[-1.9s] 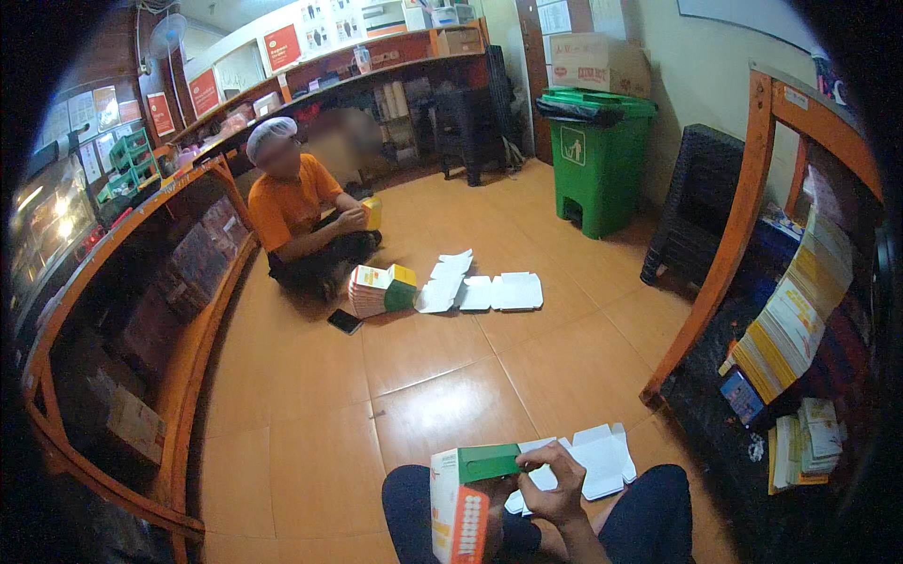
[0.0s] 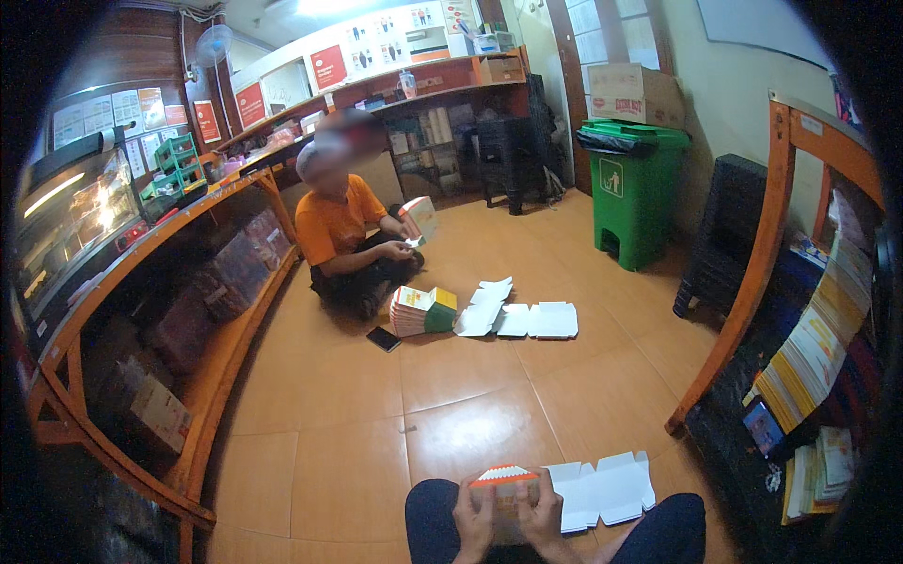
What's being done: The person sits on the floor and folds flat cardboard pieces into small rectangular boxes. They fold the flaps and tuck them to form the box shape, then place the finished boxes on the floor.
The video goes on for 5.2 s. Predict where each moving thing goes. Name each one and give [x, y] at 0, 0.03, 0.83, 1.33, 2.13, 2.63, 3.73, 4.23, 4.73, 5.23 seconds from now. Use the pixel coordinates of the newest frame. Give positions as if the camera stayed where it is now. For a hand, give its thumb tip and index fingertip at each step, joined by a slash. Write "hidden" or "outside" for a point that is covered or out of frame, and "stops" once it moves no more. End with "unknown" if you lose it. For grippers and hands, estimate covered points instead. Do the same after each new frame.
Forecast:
printed cardboard food box: [505, 502] [506, 504] [508, 480] [512, 515] [465, 412] stops
printed cardboard food box: [595, 492] [595, 492] [595, 492] [595, 492] [595, 492] [595, 492] [602, 485] [617, 481] [617, 476] [618, 473]
left hand: [499, 491]/[480, 474] [495, 490]/[482, 476] [494, 496]/[475, 473] [492, 500]/[487, 481] [479, 460]/[456, 442] [499, 471]/[490, 457] [531, 490]/[530, 485] [536, 486]/[539, 485] stops
right hand: [520, 481]/[525, 476] [519, 482]/[524, 478] [541, 478]/[541, 470] [527, 505]/[530, 481] [522, 507]/[549, 489] [538, 510]/[558, 486] [540, 500]/[543, 501] [541, 491]/[562, 465] [548, 494]/[561, 461] [552, 488]/[556, 476]

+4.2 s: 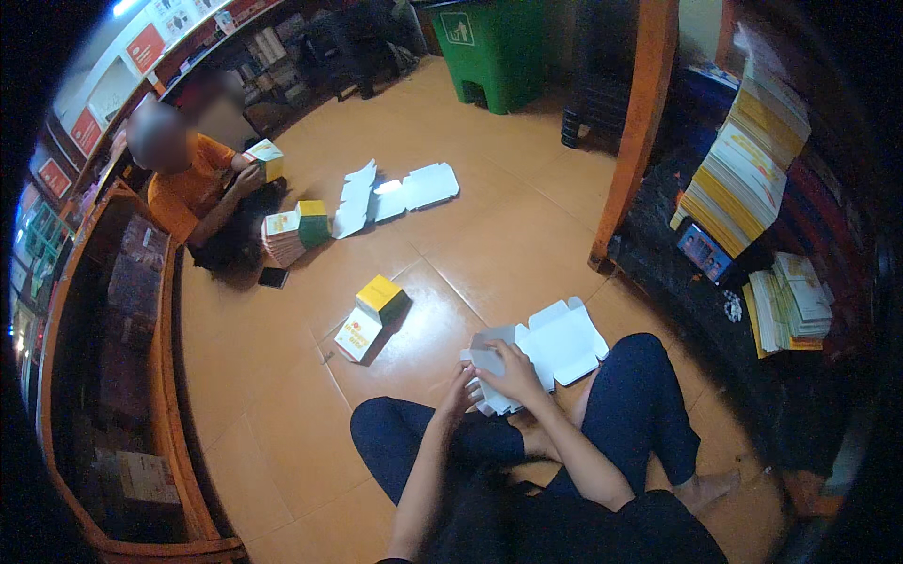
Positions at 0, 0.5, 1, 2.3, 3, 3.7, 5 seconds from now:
printed cardboard food box: [536, 357] [537, 359] [535, 358] [524, 404] [534, 407] [443, 384] [441, 373]
left hand: [472, 367]/[476, 364] [479, 376]/[483, 372] [472, 375]/[477, 370] [431, 389]/[442, 392] [419, 396]/[402, 393] [414, 399]/[400, 388] [427, 388]/[414, 372]
right hand: [477, 372]/[488, 337] [486, 374]/[485, 333] [488, 365]/[487, 351] [472, 384]/[465, 356] [448, 411]/[434, 385] [448, 419]/[443, 388] [444, 401]/[444, 368]

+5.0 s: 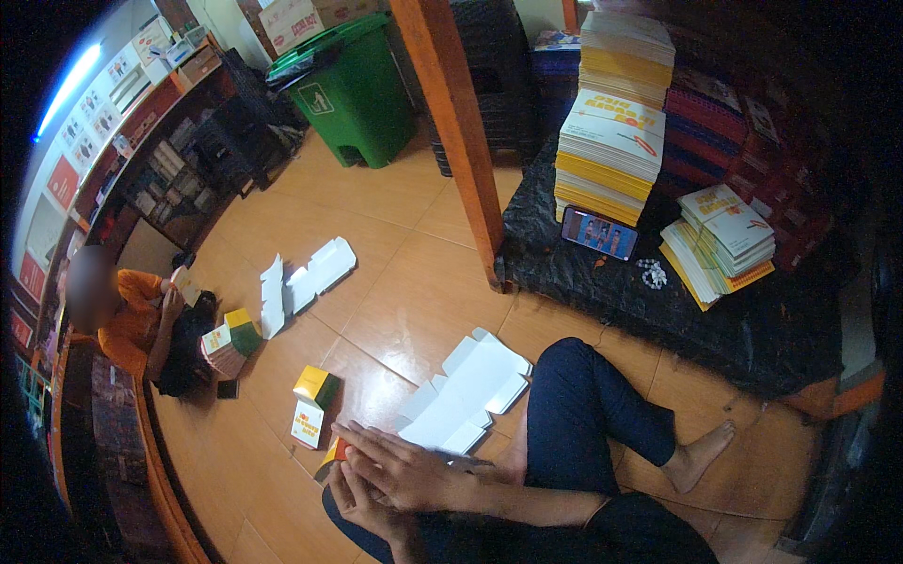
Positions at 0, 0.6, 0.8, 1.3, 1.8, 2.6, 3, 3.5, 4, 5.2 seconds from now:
printed cardboard food box: [341, 455] [326, 460] [330, 488] [338, 460] [315, 481] [311, 484] [329, 480] [333, 471] [362, 464] [351, 468]
left hand: [349, 466]/[338, 454] [366, 473]/[348, 463] [357, 473]/[348, 461] [364, 467]/[358, 454] [319, 474]/[309, 464] [365, 476]/[360, 471] [375, 468]/[377, 459] [360, 472]/[357, 460] [355, 466]/[358, 449] [362, 473]/[358, 465]
right hand: [359, 476]/[344, 449] [373, 453]/[368, 438] [372, 479]/[355, 463] [375, 465]/[371, 455] [370, 470]/[358, 448] [378, 482]/[349, 465] [389, 463]/[367, 456] [384, 472]/[364, 465] [388, 463]/[369, 456] [367, 471]/[357, 460]

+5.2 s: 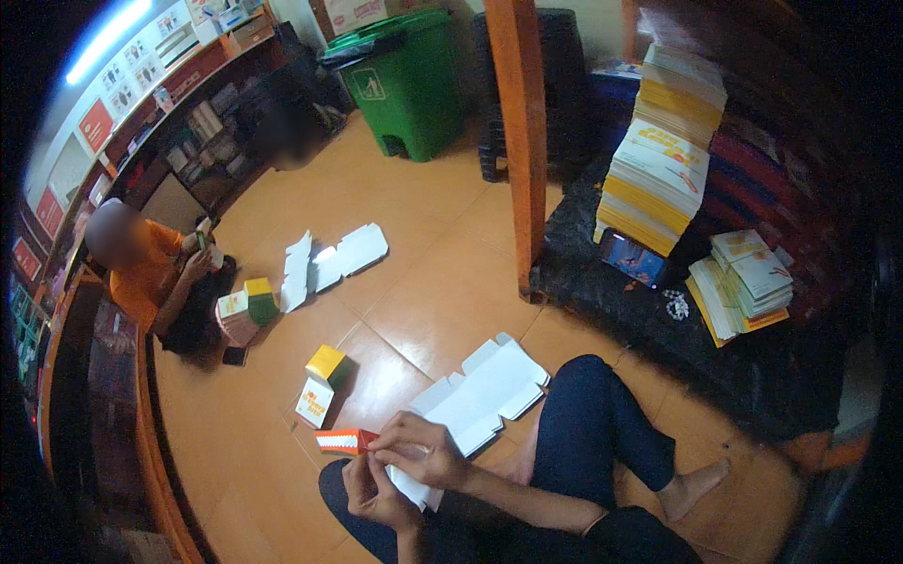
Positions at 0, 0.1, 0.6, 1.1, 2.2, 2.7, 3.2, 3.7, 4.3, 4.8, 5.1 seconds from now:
printed cardboard food box: [364, 451] [363, 447] [352, 425] [348, 465] [377, 439] [356, 479] [359, 453] [367, 432] [389, 439] [413, 423] [378, 446]
left hand: [373, 458]/[370, 450] [374, 459]/[368, 447] [318, 461]/[312, 444] [376, 450]/[346, 447] [420, 472]/[400, 450] [386, 458]/[376, 443] [388, 454]/[383, 439] [383, 444]/[378, 430] [402, 476]/[391, 459] [416, 485]/[384, 446] [354, 446]/[347, 437]
right hand: [381, 457]/[374, 444] [381, 457]/[369, 443] [408, 433]/[398, 416] [402, 441]/[403, 436] [393, 438]/[390, 405] [394, 434]/[387, 419] [401, 448]/[387, 428] [399, 453]/[387, 435] [423, 397]/[400, 373] [411, 403]/[406, 385] [388, 437]/[385, 414]

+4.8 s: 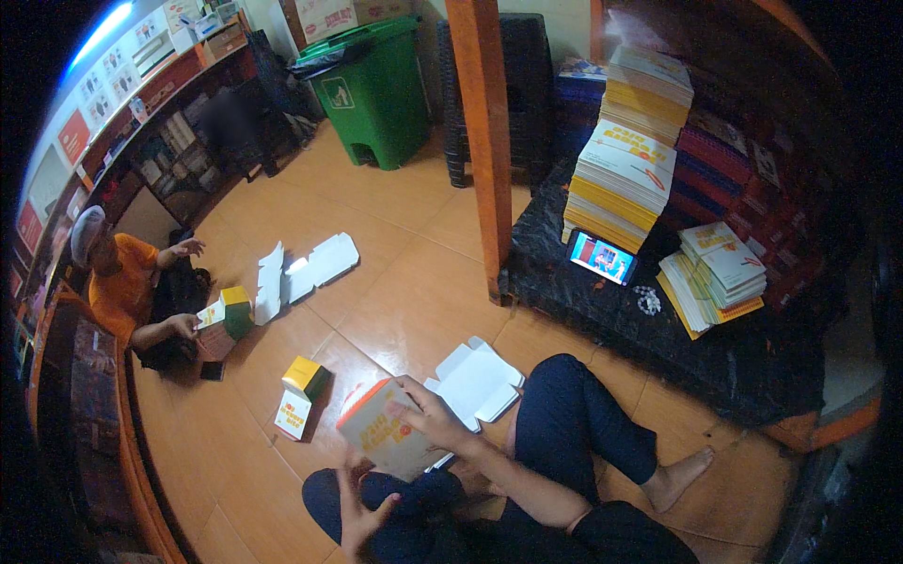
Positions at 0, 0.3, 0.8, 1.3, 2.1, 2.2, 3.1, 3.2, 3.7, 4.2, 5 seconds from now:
printed cardboard food box: [391, 430] [358, 455] [354, 484] [384, 451] [307, 411] stops
printed cardboard food box: [466, 391] [466, 391] [466, 391] [466, 391] [466, 391] [466, 391] [459, 399] [462, 398] [461, 402] [442, 432] [418, 446]
left hand: [397, 491]/[363, 454] [333, 455]/[326, 447] [312, 470]/[304, 456] [369, 468]/[366, 459] [363, 435]/[352, 431] [364, 436]/[357, 430] [407, 429]/[396, 422] [409, 430]/[401, 423] [409, 431]/[400, 419] [385, 454]/[384, 440] [356, 461]/[343, 462]
right hand: [386, 410]/[381, 392] [366, 444]/[362, 422] [361, 464]/[347, 443] [400, 442]/[385, 414] [409, 451]/[418, 420] [410, 451]/[418, 420] [419, 428]/[414, 417] [425, 425]/[416, 412] [413, 424]/[411, 417] [383, 448]/[371, 422] [390, 438]/[377, 414]

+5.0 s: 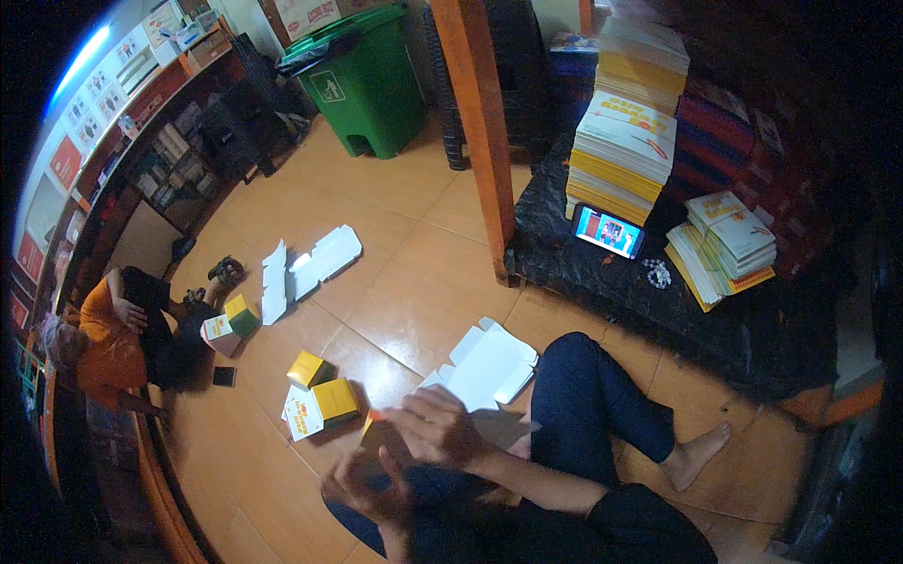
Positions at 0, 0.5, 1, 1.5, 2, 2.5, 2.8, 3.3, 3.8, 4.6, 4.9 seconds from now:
printed cardboard food box: [430, 437] [339, 448] [356, 447] [349, 454] [357, 439] [364, 430] [361, 437] [350, 461] [365, 463] [332, 459] [329, 442]
left hand: [370, 456]/[356, 458] [338, 467]/[332, 449] [374, 462]/[370, 455] [321, 460]/[321, 444] [377, 454]/[369, 452] [370, 454]/[372, 454] [378, 459]/[377, 458] [366, 459]/[349, 450] [442, 469]/[372, 433] [361, 464]/[355, 448] [382, 459]/[369, 441]
right hand: [402, 430]/[387, 407] [378, 464]/[361, 451] [387, 441]/[385, 434] [389, 474]/[376, 461] [384, 445]/[386, 439] [382, 450]/[389, 445] [381, 449]/[391, 443] [387, 466]/[364, 453] [389, 446]/[365, 408] [385, 464]/[367, 445] [387, 457]/[384, 445]

